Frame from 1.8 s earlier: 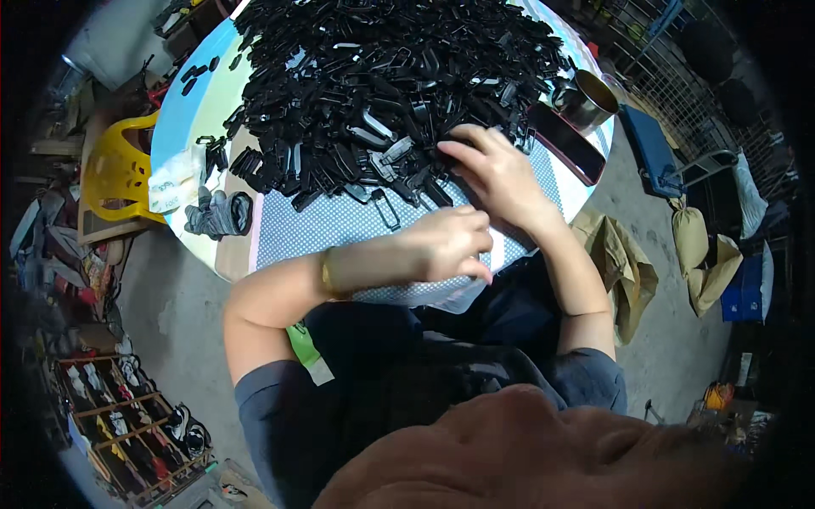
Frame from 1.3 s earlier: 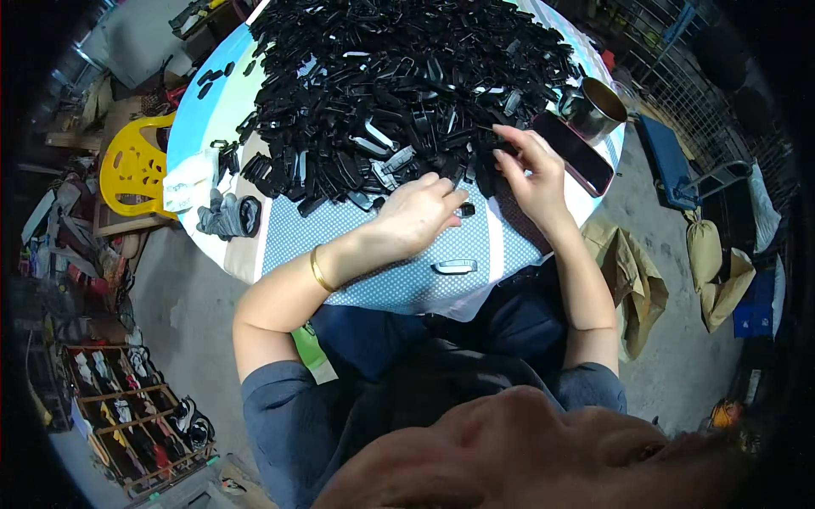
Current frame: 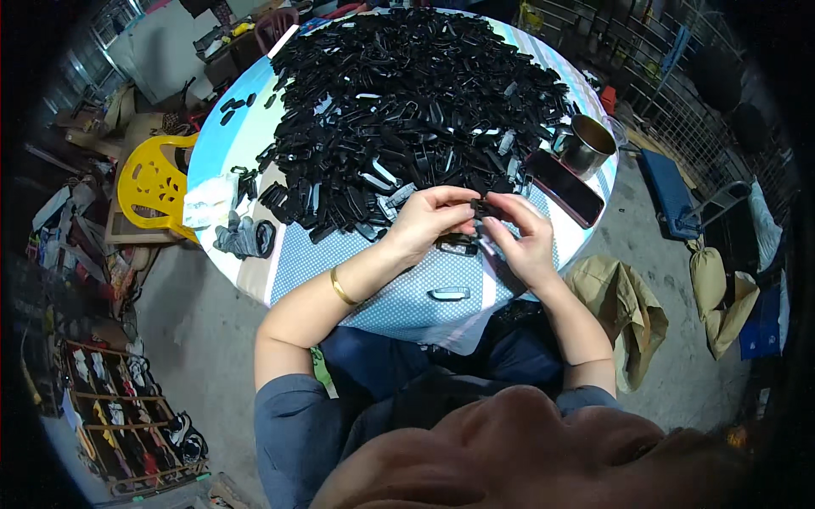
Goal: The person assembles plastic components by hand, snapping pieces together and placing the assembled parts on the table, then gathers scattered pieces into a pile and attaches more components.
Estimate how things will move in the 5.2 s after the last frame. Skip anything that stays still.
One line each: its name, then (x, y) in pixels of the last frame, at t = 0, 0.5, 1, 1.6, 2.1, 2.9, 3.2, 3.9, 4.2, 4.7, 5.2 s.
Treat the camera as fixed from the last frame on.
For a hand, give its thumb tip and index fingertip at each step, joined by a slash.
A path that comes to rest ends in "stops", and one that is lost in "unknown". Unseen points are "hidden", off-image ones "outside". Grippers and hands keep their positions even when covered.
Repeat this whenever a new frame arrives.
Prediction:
black plastic clip: (481, 209) (479, 211) (485, 215) (470, 219) (464, 281) stops
black plastic clip: hidden hidden hidden hidden hidden hidden (448, 178) (467, 213) (476, 209) (474, 213) (478, 231)
left hand: (467, 211)/(473, 195) (470, 219)/(477, 200) (470, 215)/(484, 196) (462, 224)/(468, 210) (440, 224)/(451, 210) (462, 216)/(473, 179) (445, 187)/(449, 166) (473, 227)/(477, 198) (470, 221)/(475, 193) (467, 222)/(471, 200) (465, 227)/(479, 215)
right hand: (485, 223)/(488, 198) (483, 227)/(485, 203) (475, 232)/(484, 210) (478, 237)/(476, 218) (481, 226)/(472, 210) (482, 212)/(484, 206) (460, 244)/(463, 231) (487, 223)/(484, 203) (486, 223)/(487, 200) (477, 231)/(485, 212) (469, 246)/(476, 228)

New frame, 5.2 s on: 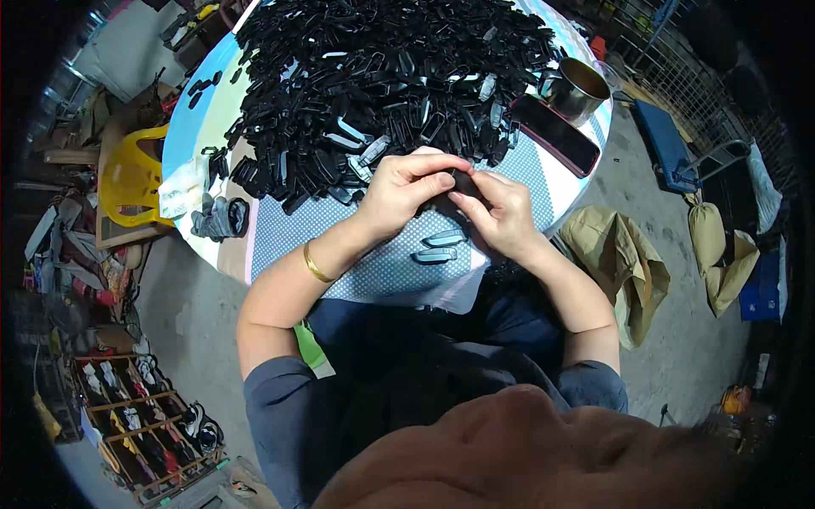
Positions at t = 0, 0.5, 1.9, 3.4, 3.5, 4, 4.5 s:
black plastic clip: (461, 183) (469, 224) (462, 232) stops
black plastic clip: hidden hidden (473, 180) (489, 190) (494, 210) stops
left hand: (445, 180)/(461, 165) (471, 240)/(480, 212) (466, 195)/(471, 177) (428, 144)/(433, 111) (418, 146)/(421, 133) (450, 193)/(457, 168) (454, 166)/(471, 151)
right hand: (452, 200)/(459, 180) (479, 204)/(478, 187) (494, 193)/(484, 179) (491, 209)/(488, 185) (493, 223)/(488, 199) (475, 168)/(482, 157) (500, 142)/(506, 135)

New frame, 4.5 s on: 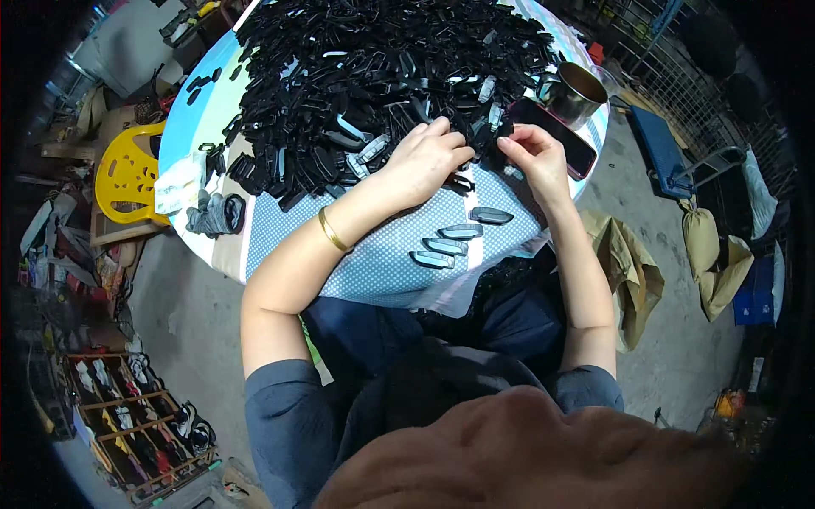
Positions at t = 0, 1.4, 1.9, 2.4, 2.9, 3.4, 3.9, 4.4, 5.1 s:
black plastic clip: hidden (470, 145) (472, 159) (477, 178) (471, 161) (478, 232) hidden hidden hidden
left hand: (451, 168)/(469, 153) (451, 151)/(462, 133) (464, 163)/(475, 141) (461, 175)/(480, 163) (467, 173)/(483, 151) (490, 249)/(495, 231) (493, 274)/(498, 255) (445, 164)/(447, 151) (449, 154)/(444, 133)
right hand: (498, 145)/(504, 137) (480, 167)/(483, 148) (468, 178)/(483, 157) (461, 195)/(473, 179) (457, 190)/(463, 173) (449, 272)/(450, 172) (500, 191)/(469, 152) (487, 177)/(493, 166) (514, 212)/(516, 194)

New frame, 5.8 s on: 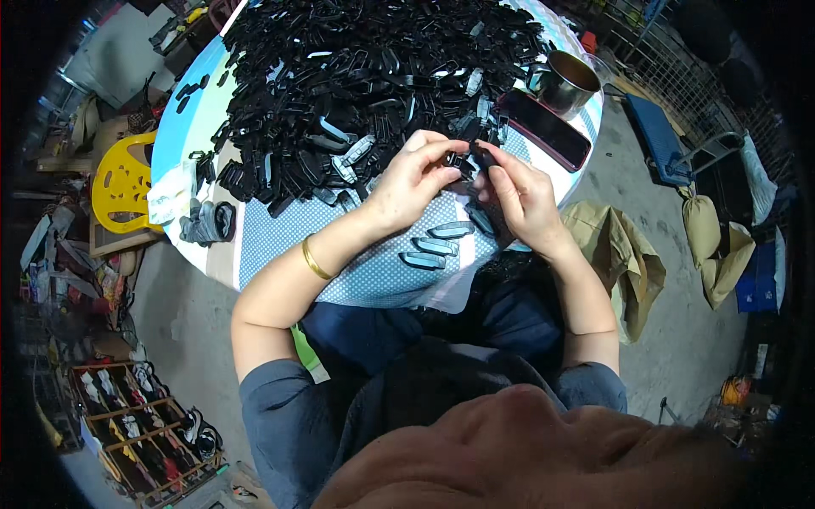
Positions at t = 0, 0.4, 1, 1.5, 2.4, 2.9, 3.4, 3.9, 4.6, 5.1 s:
black plastic clip: (466, 158) (462, 160) (459, 160) (469, 175) (445, 214) stops
black plastic clip: hidden hidden hidden hidden hidden (464, 148) (456, 146) (459, 159) (453, 192) (483, 213)
left hand: (452, 172)/(459, 149) (450, 176)/(460, 153) (451, 170)/(459, 146) (453, 173)/(470, 160) (475, 149)/(463, 125) (460, 166)/(456, 142) (438, 155)/(448, 133) (445, 161)/(458, 141) (460, 209)/(459, 183) (463, 153)/(454, 137)
right hand: (485, 174)/(477, 145) (487, 167)/(472, 161) (463, 181)/(478, 172) (459, 193)/(468, 172) (490, 189)/(487, 163) (481, 151)/(487, 130) (467, 168)/(472, 148) (452, 178)/(470, 149) (486, 168)/(495, 156) (494, 152)/(497, 128)

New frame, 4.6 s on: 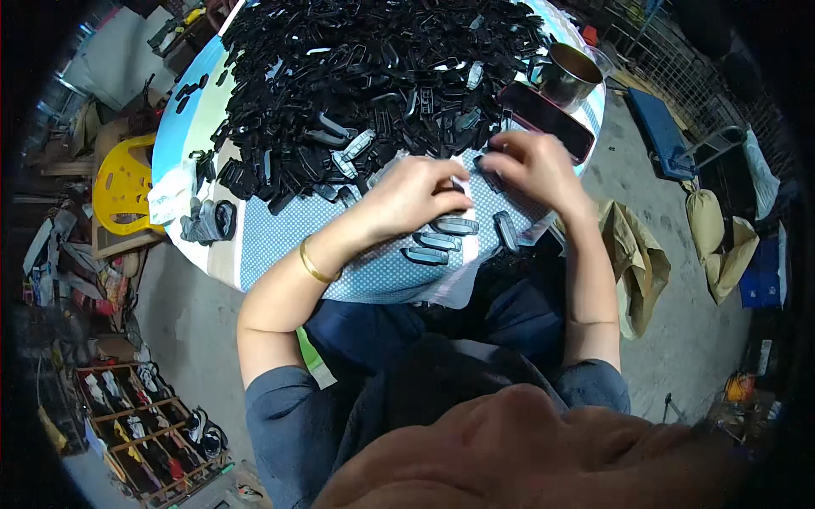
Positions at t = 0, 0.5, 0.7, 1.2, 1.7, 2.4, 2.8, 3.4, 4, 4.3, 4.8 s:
black plastic clip: (456, 186) (486, 208) stops
black plastic clip: hidden hidden hidden hidden (460, 152) (462, 142) (467, 157) (482, 201) (466, 202) stops
left hand: (463, 203)/(462, 177) (465, 147)/(456, 131) (457, 149)/(455, 137) (444, 165)/(455, 148) (458, 170)/(452, 143) (448, 146)/(450, 118) (448, 150)/(464, 136) (481, 217)/(484, 191) (453, 184)/(454, 166) (458, 181)/(458, 166) (464, 181)/(461, 170)
right hand: (489, 162)/(498, 150) (497, 146)/(499, 121) (506, 128)/(508, 103) (489, 134)/(477, 128) (477, 151)/(467, 141) (465, 152)/(467, 138) (453, 180)/(461, 162) (496, 139)/(508, 122) (500, 124)/(505, 106) (501, 114)/(513, 89) (515, 105)/(514, 96)

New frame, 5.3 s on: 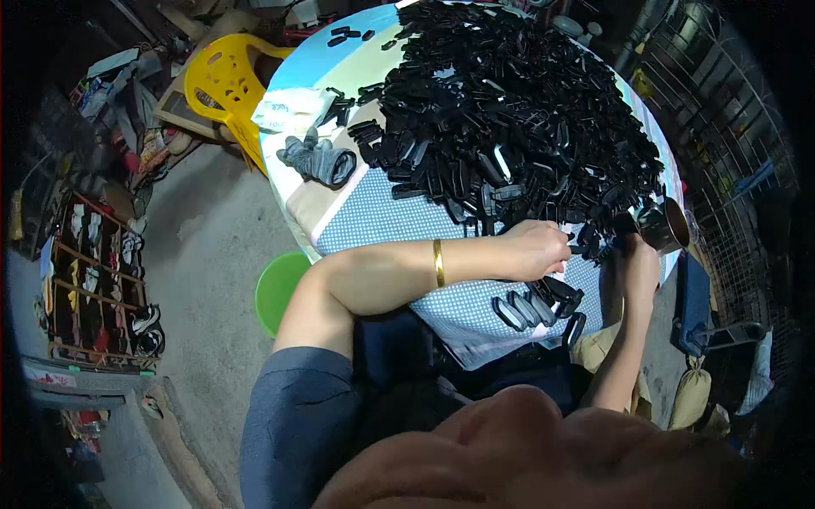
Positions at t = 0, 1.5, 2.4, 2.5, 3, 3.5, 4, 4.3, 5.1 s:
black plastic clip: hidden (571, 204) (566, 215) (567, 215) (580, 220) (571, 224) hidden hidden hidden
left hand: (556, 272)/(556, 262) (563, 195)/(575, 190) (562, 200)/(570, 195) (563, 200)/(571, 196) (570, 207)/(580, 198) (572, 216)/(579, 209) (558, 277)/(558, 265) stops
right hand: (618, 252)/(628, 240) (603, 222)/(606, 207) (570, 234)/(577, 221) (569, 235)/(577, 222) (569, 231)/(582, 217) (588, 236)/(587, 233) (725, 443)/(666, 457) (707, 469)/(654, 479) (602, 430)/(593, 396)

